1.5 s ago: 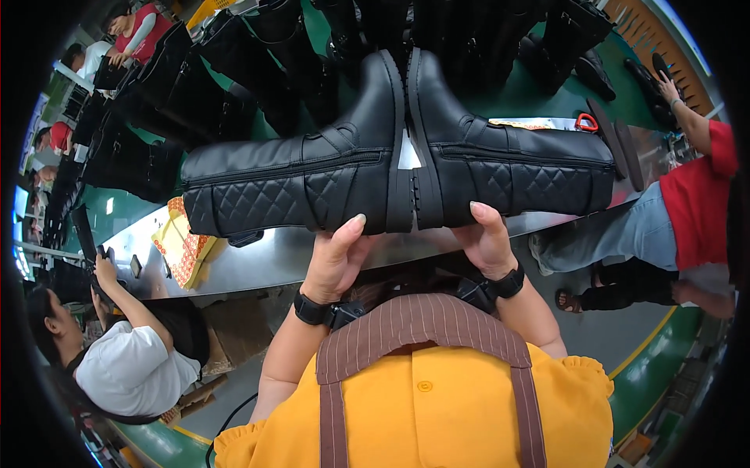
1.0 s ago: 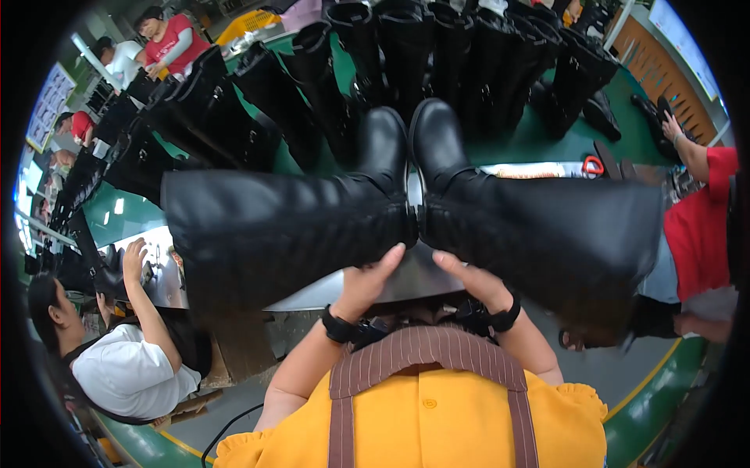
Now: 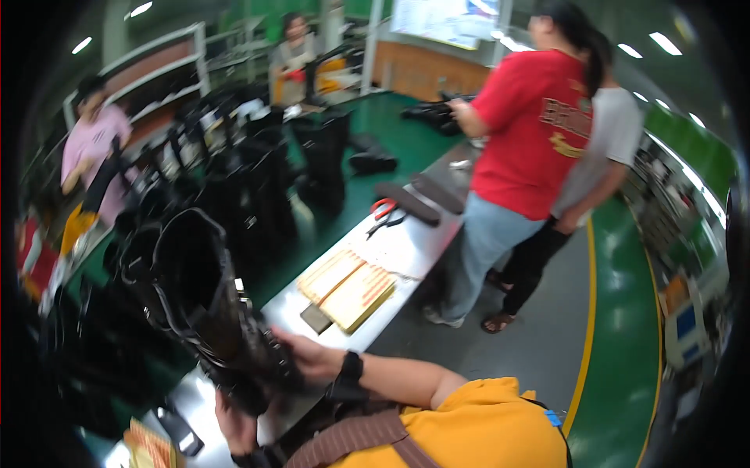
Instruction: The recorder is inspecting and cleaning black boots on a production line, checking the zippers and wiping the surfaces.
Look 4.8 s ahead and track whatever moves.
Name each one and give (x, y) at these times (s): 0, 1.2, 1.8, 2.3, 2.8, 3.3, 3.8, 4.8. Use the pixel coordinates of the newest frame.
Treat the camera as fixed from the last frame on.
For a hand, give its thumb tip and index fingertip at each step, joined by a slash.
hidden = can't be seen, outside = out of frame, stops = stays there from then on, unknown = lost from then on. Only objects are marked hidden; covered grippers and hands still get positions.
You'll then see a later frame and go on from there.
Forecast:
black quilted tall boot: (193, 316) (194, 312) (194, 304) (217, 305) (236, 339) (80, 145) (128, 216) hidden
black quilted tall boot: (240, 310) (241, 272) (256, 265) (278, 288) (268, 341) (94, 106) (137, 203) hidden
black quilted tall boot: (78, 356) (78, 356) (78, 356) (78, 356) (78, 356) (78, 356) (78, 356) (87, 371)
black quilted tall boot: (98, 335) (98, 335) (98, 335) (98, 335) (98, 335) (98, 335) (98, 335) (107, 351)
left hand: (216, 384)/(229, 366) (210, 381)/(224, 361) (218, 382)/(228, 361) (222, 372)/(238, 348) (241, 373)/(261, 360) (204, 367)/(220, 353) (204, 373)/(212, 364) (204, 359)/(211, 353)
right hand: (272, 327)/(252, 343) (302, 314)/(287, 318) (310, 318)/(293, 318) (314, 344)/(319, 277) (240, 309)/(188, 266) (114, 15)/(123, 12) (126, 175)/(120, 165) (62, 371)/(50, 339)

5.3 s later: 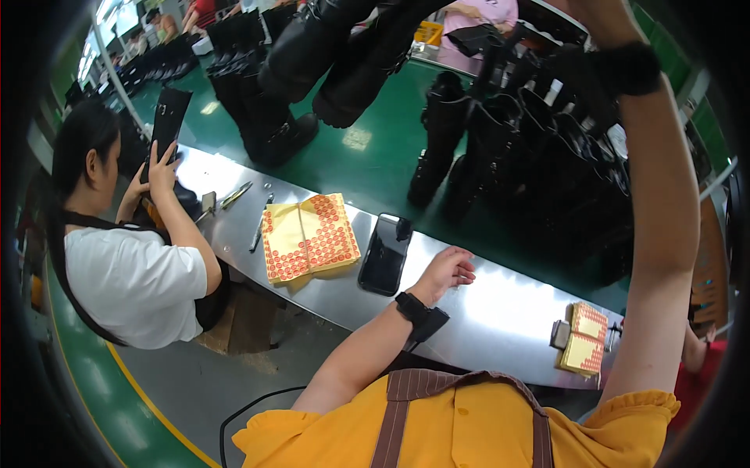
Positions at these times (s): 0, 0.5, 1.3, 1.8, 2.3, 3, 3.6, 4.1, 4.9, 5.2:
black quilted tall boot: (311, 41) (617, 314) (507, 245) (467, 243) (471, 247) (564, 278) (590, 314) (596, 321) (521, 253) (516, 252)
black quilted tall boot: (375, 53) (604, 327) (580, 301) (592, 328) (595, 323) (599, 328) (618, 355) (619, 361) (599, 322) (602, 323)
left hand: (466, 254)/(469, 256) (444, 231)/(452, 226) (502, 336)/(507, 313) (485, 313)/(484, 299) (494, 312)/(488, 293) (501, 351)/(489, 291) (529, 367)/(525, 318) (525, 364)/(529, 311) (491, 343)/(489, 304) (498, 347)/(492, 305)

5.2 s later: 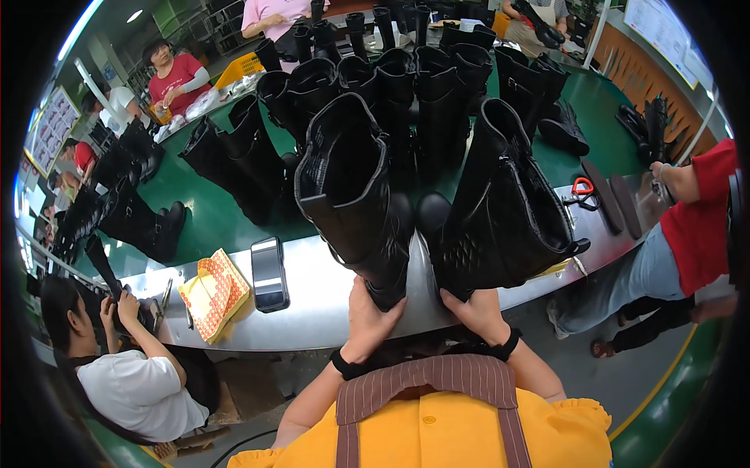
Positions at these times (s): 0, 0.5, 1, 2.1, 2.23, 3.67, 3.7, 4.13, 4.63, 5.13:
black quilted tall boot: (361, 205) (365, 190) (364, 223) (341, 224) (335, 219) (368, 188) (361, 194) (361, 254) (338, 258) (362, 294)
black quilted tall boot: (498, 211) (526, 214) (526, 214) (526, 214) (526, 214) (506, 187) (510, 192) (526, 239) (567, 244) (435, 257)
left hand: (405, 299)/(371, 264) (420, 219)/(359, 153) (345, 204)/(328, 184) (312, 242)/(298, 248) (299, 196)/(238, 186) (403, 280)/(383, 250) (404, 282)/(388, 252) (405, 290)/(425, 268) (425, 284)/(423, 266) (437, 290)/(407, 228)
right hand: (446, 291)/(452, 266) (419, 324)/(423, 308) (376, 145)/(383, 159) (387, 243)/(391, 253) (387, 241)/(389, 257) (449, 286)/(469, 254) (452, 285)/(469, 254) (510, 282)/(481, 269) (468, 279)/(477, 246) (488, 213)/(464, 206)

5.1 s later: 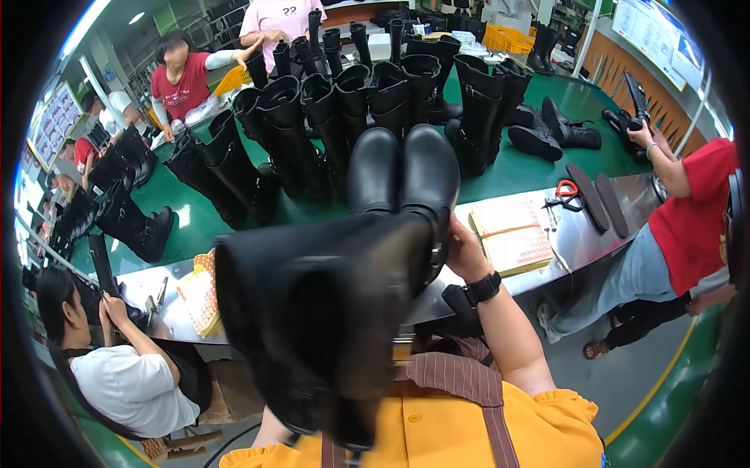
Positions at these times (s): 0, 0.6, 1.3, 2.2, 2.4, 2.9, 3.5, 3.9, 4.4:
black quilted tall boot: (316, 281) (445, 219) (362, 171) (356, 155) (357, 162) (345, 162) (353, 229) (367, 232) (376, 225)
black quilted tall boot: (398, 257) (539, 150) (443, 159) (443, 143) (450, 150) (438, 158) (396, 254) (402, 257) (411, 251)
left hand: (389, 283)/(364, 226) (347, 239)/(384, 229) (333, 243)/(361, 229) (337, 232)/(361, 219) (343, 256)/(356, 238) (333, 256)/(361, 242) (331, 261)/(359, 256) (336, 269)/(357, 266) (335, 256)/(367, 251)
right hand: (450, 216)/(428, 211) (507, 264)/(477, 255) (487, 230)/(467, 222) (486, 230)/(464, 222) (482, 244)/(466, 233) (471, 243)/(453, 233) (501, 235)/(505, 228) (530, 227)/(532, 222) (528, 231)/(528, 225)

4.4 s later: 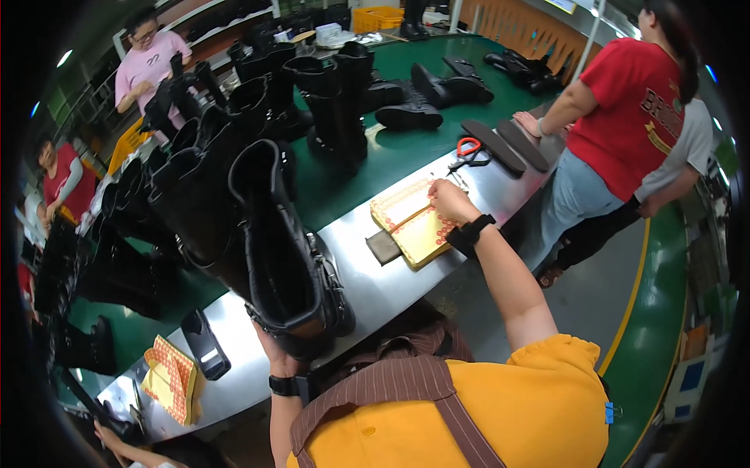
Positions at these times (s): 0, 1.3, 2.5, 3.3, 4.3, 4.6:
black quilted tall boot: (275, 263) (253, 263) (270, 238) (271, 237) (208, 285) (173, 315)
black quilted tall boot: (319, 275) (310, 279) (339, 236) (340, 237) (225, 276) (210, 302)
small round red sticker: hidden (424, 193) (211, 147) (222, 153) (202, 277) (121, 304)
left hand: (251, 311)/(279, 292) (255, 307)/(277, 289) (259, 299)/(292, 277) (258, 297)/(292, 276) (322, 333)/(250, 307) (248, 313)/(223, 307)
right hand: (432, 202)/(430, 197) (427, 202)/(428, 197) (194, 154)/(210, 142) (209, 156)/(208, 135) (259, 365)/(258, 337) (279, 330)/(264, 273)

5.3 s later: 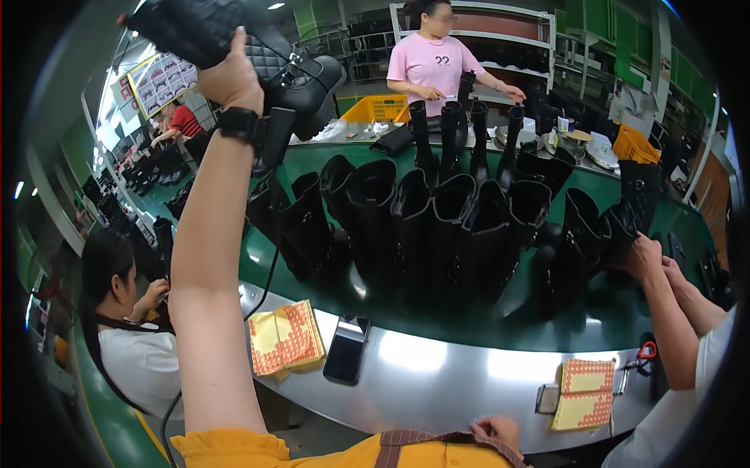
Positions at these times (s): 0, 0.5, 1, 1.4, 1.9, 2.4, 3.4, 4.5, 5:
black quilted tall boot: (229, 53) (368, 139) (349, 137) (349, 137) (349, 137) (349, 137) hidden hidden hidden
black quilted tall boot: (270, 64) (390, 144) (380, 134) (380, 134) (380, 134) (380, 134) hidden hidden hidden
black quilted tall boot: (342, 216) (342, 216) (342, 216) (342, 216) (342, 216) (360, 224) (358, 306) (473, 418) (448, 399)
black quilted tall boot: (377, 222) (377, 222) (377, 222) (377, 222) (377, 222) (384, 213) (480, 220) (581, 367) (588, 384)
small round red sticker: (123, 21) (207, 49) (286, 89) (336, 119) (336, 119) (336, 119) hidden hidden hidden
left hand: (245, 30)/(224, 46) (376, 133)/(358, 134) (373, 137)/(358, 139) (280, 167)/(270, 156) (302, 176)/(279, 153) (370, 202)/(346, 187) outside (458, 448)/(471, 459) outside
right hand: (472, 430)/(479, 429) (487, 420)/(490, 411) outside/(490, 465) (486, 431)/(492, 426) (489, 426)/(496, 425) (491, 424)/(496, 424) (558, 451)/(633, 384) (535, 412)/(562, 395) (487, 404)/(502, 376)

